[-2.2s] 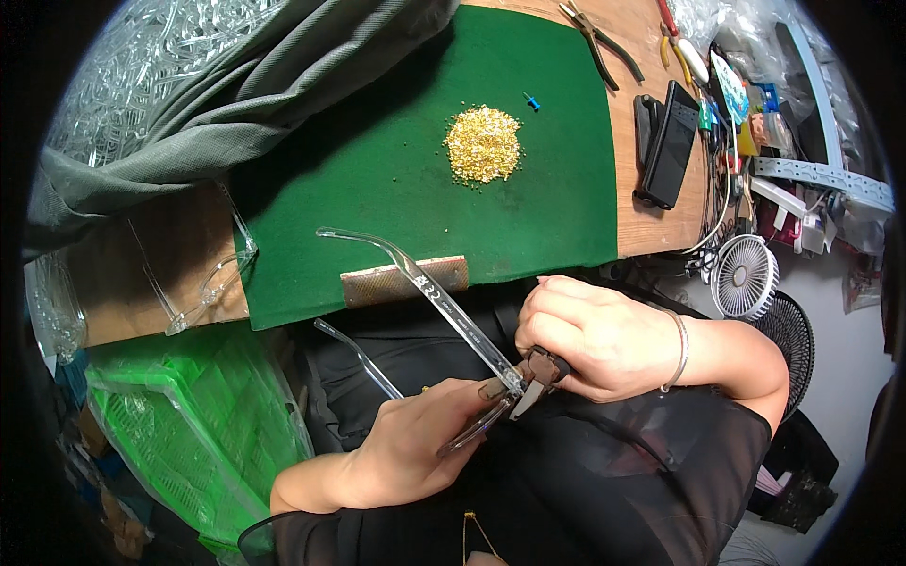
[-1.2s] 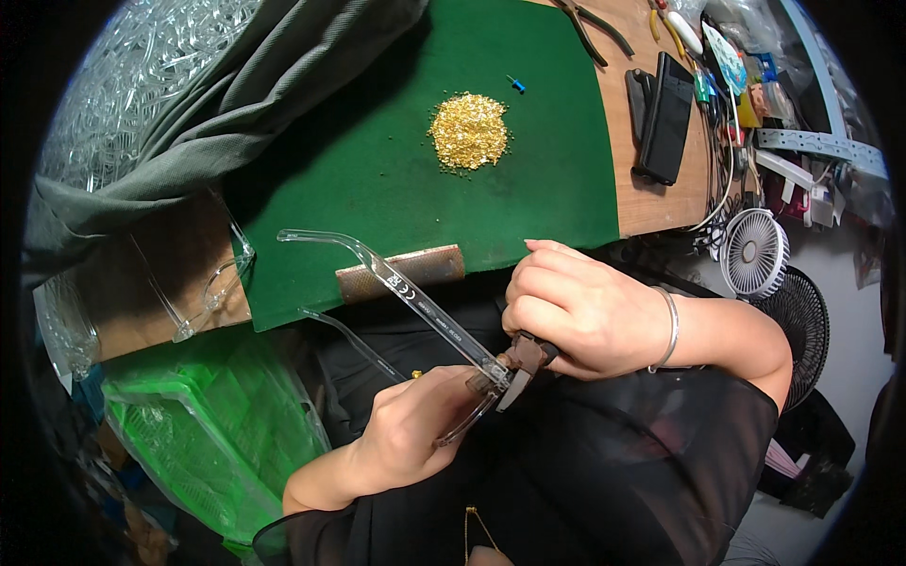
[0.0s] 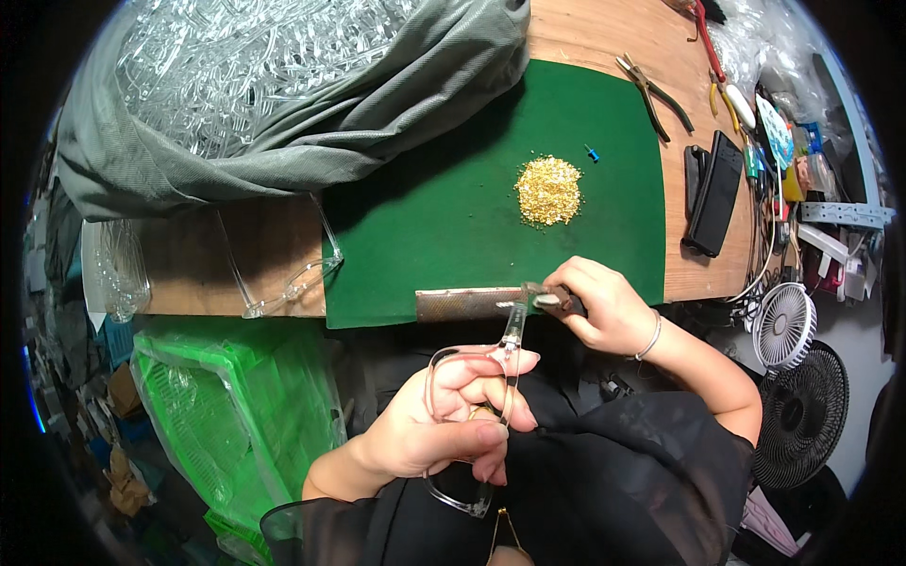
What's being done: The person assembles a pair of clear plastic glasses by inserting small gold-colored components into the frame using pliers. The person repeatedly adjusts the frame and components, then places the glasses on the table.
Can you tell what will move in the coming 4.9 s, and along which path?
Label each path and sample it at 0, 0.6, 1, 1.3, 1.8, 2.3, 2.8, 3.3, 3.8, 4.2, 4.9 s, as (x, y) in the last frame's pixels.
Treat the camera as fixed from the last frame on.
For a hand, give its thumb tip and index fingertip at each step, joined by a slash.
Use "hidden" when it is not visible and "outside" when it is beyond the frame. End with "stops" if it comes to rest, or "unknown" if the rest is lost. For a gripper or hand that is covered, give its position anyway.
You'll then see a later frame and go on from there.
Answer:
brown-handled pliers with padded jaws: (553, 300) (532, 276) (536, 289) (577, 263) (546, 231) (599, 385) (619, 373) (617, 370) (613, 341) (611, 330) (576, 367)
clear plastic glasses frame: (478, 396) (484, 377) (496, 362) (438, 392) (433, 361) (478, 345) (487, 351) (489, 354) (490, 358) stops
left hand: (489, 436)/(518, 346) (510, 415)/(519, 339) (514, 392)/(521, 332) (474, 473)/(462, 366) (490, 408)/(471, 350) (536, 386)/(499, 294) (538, 396)/(523, 303) (542, 401)/(528, 310) (542, 406)/(530, 308) (544, 403)/(530, 306) (532, 415)/(521, 319)
right hand: (562, 311)/(552, 293) (553, 285)/(535, 235) (562, 294)/(544, 247) (585, 281)/(578, 249) (548, 252)/(553, 235) (530, 374)/(535, 360) (541, 384)/(546, 366) (540, 392)/(548, 368) (538, 373)/(544, 360) (538, 376)/(545, 361) (556, 399)/(558, 387)

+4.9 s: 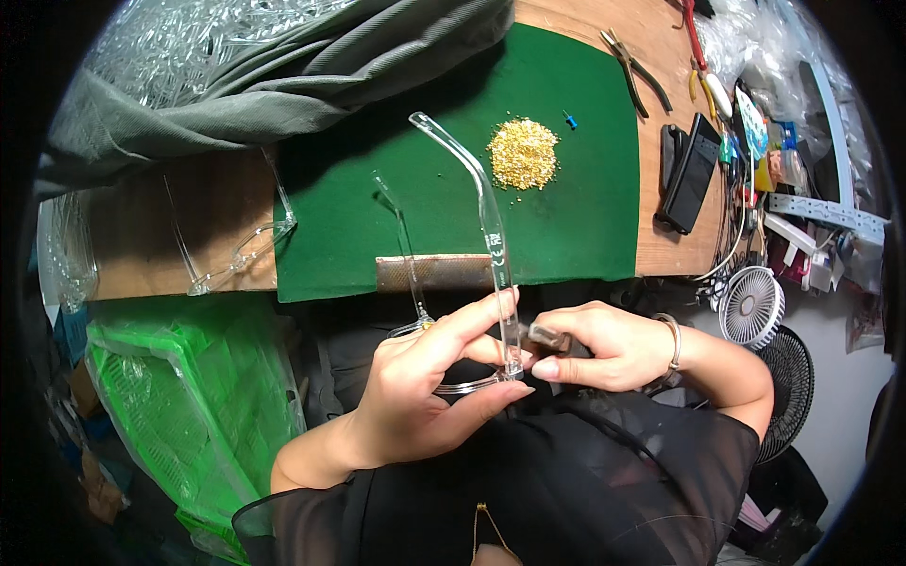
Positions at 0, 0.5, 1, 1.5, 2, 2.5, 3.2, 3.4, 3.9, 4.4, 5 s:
brown-handled pliers with padded jaws: (555, 340) (548, 352) (556, 333) (580, 235) (521, 197) (613, 341) (618, 339) (618, 335) (604, 303) (555, 356) (557, 346)
clear plastic glasses frame: (464, 337) (462, 335) (463, 329) (441, 340) (455, 326) (464, 323) (473, 329) (475, 328) (469, 330) (471, 341) (475, 339)
left hand: (513, 393)/(502, 286) (511, 385)/(504, 287) (518, 373)/(505, 277) (484, 397)/(465, 291) (510, 388)/(483, 271) (528, 365)/(510, 270) (529, 377)/(519, 277) (530, 375)/(521, 276) (528, 385)/(524, 286) (519, 395)/(516, 295) (521, 391)/(521, 296)
right hand: (536, 375)/(535, 362) (537, 388)/(541, 365) (533, 375)/(539, 353) (556, 264)/(560, 245) (514, 211)/(523, 199) (526, 334)/(537, 325) (527, 350)/(536, 334) (529, 349)/(538, 333) (556, 333)/(551, 305) (541, 396)/(542, 376) (542, 388)/(549, 359)

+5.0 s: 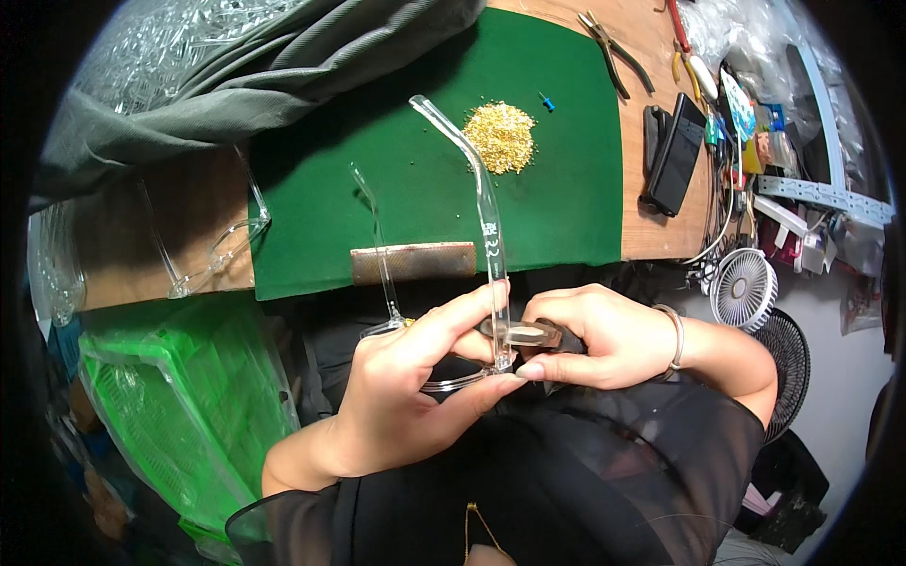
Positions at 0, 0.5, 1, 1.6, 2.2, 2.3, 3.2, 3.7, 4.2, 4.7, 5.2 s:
brown-handled pliers with padded jaws: (539, 334) (537, 351) hidden hidden (524, 352) (525, 353) (520, 251) (497, 245) (483, 223) (499, 256) (558, 237)
clear plastic glasses frame: (450, 330) (437, 327) (435, 317) (434, 322) (440, 331) (442, 332) (407, 300) (174, 304) (245, 286) (214, 207) (219, 229)
left hand: (502, 382)/(496, 282) (495, 389)/(521, 325) (482, 379)/(515, 354) (474, 379)/(515, 351) (482, 394)/(523, 316) (478, 397)/(509, 319) (325, 349)/(379, 241) (172, 280)/(182, 277) (270, 299)/(243, 302) (257, 197)/(225, 158) outside
right hand: (525, 379)/(532, 349) (540, 335)/(530, 309) (530, 334)/(544, 316) (538, 330)/(546, 320) (523, 348)/(528, 322) (517, 353)/(530, 325) (499, 280)/(490, 250) (483, 268)/(483, 248) (473, 249)/(477, 237) (482, 274)/(484, 254) (514, 244)/(512, 248)

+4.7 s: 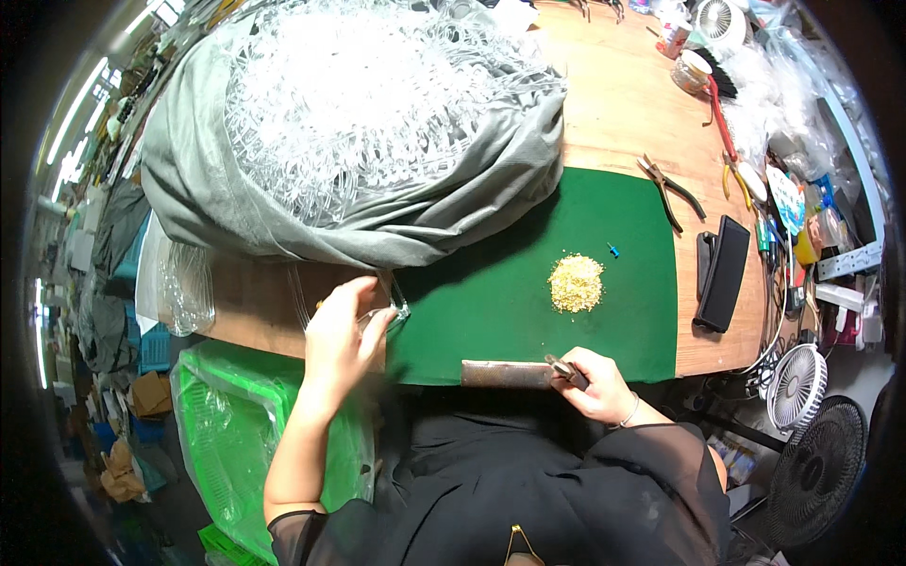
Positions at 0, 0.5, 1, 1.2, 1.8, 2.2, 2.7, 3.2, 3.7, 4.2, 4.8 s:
brown-handled pliers with padded jaws: (569, 372) (615, 358) (560, 357) (600, 328) (579, 317) (626, 398) (619, 420) (622, 420) (621, 404) (617, 428) (619, 440)
clear plastic glasses frame: hidden (417, 169) (467, 307) (441, 329) (487, 355) (510, 366) (515, 377) (517, 381) stops
left hand: (399, 310)/(378, 277) (428, 150)/(430, 156) (468, 425)/(422, 324) (478, 421)/(458, 325) (543, 424)/(505, 332) (559, 438)/(544, 350) (563, 453)/(557, 367) (563, 461)/(558, 370) (563, 466)/(562, 375) stops
right hand: (555, 386)/(558, 371) (581, 364)/(579, 367) (579, 367)/(573, 328) (601, 345)/(601, 322) (579, 326)/(588, 320) (570, 400)/(580, 382) (559, 424)/(565, 407) (563, 430)/(568, 413) (563, 428)/(570, 415) (561, 436)/(569, 420) (560, 440)/(566, 425)

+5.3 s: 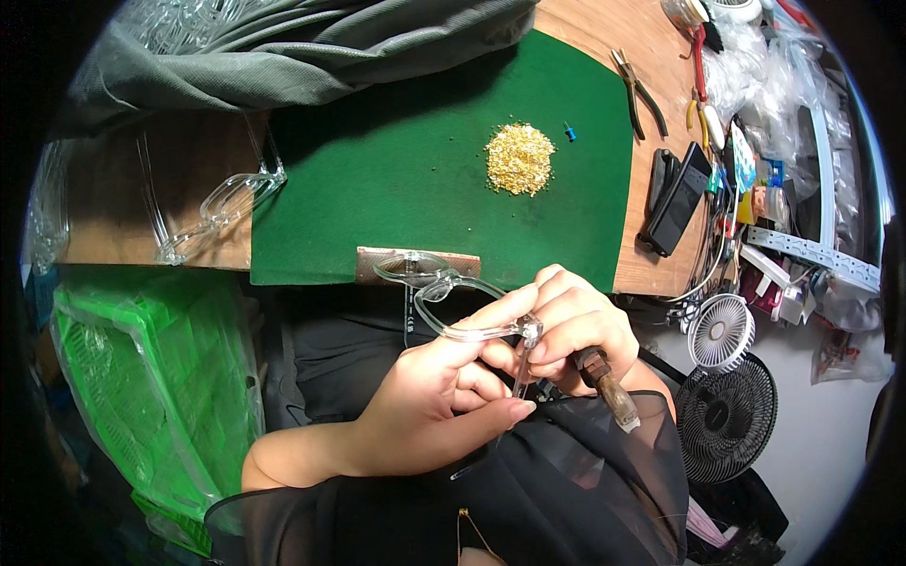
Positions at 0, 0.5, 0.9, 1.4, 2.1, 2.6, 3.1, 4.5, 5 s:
brown-handled pliers with padded jaws: (602, 379) (559, 336) (530, 369) (533, 366) (543, 359) (536, 377) (529, 391) (516, 369) (477, 225)
clear plastic glasses frame: (447, 296) (442, 293) (443, 299) (434, 295) (442, 275) (452, 270) (472, 262) (441, 254) (344, 261)
left hand: (517, 417)/(512, 282) (502, 417)/(504, 299) (503, 411)/(504, 294) (504, 399)/(496, 286) (507, 399)/(521, 302) (505, 397)/(544, 340) (494, 399)/(550, 364) (478, 389)/(525, 339) (418, 362)/(362, 228)
right hand: (517, 381)/(533, 354) (533, 365)/(530, 340) (518, 403)/(515, 384) (515, 398)/(520, 386) (536, 364)/(537, 335) (538, 358)/(541, 333) (539, 355)/(552, 342) (528, 353)/(542, 338) (489, 246)/(488, 224)

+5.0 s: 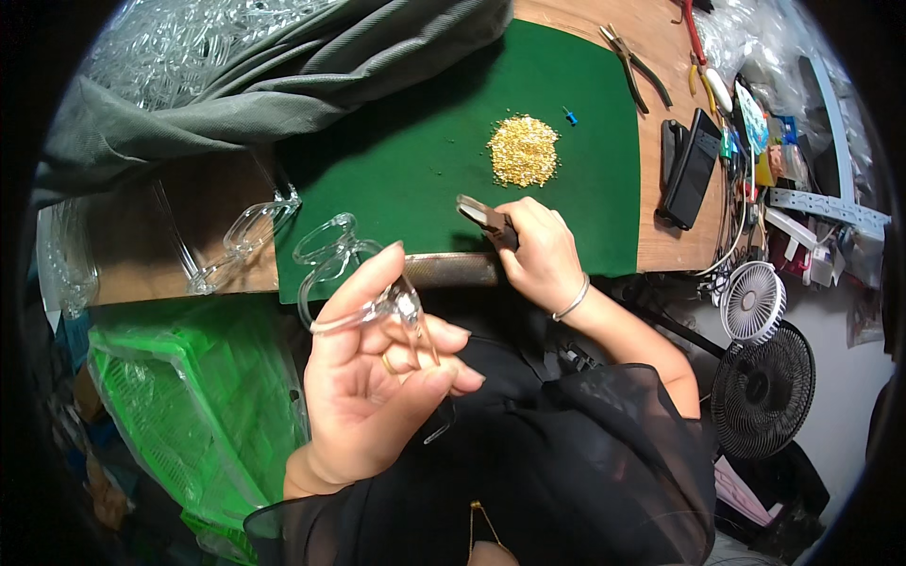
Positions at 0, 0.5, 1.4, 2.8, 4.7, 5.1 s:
brown-handled pliers with padded jaws: (491, 222) (553, 244) (533, 202) (623, 352) (617, 289) (618, 295)
clear plastic glasses frame: (357, 276) (400, 265) (398, 260) (458, 293) stops
left hand: (435, 362)/(371, 243) (468, 334)/(425, 222) (508, 345)/(464, 230) (538, 397)/(526, 283) stops
right hand: (506, 241)/(501, 220) (556, 264)/(561, 251) (533, 215)/(541, 205) (543, 358)/(552, 336) (543, 334)/(556, 313) (538, 330)/(555, 309)

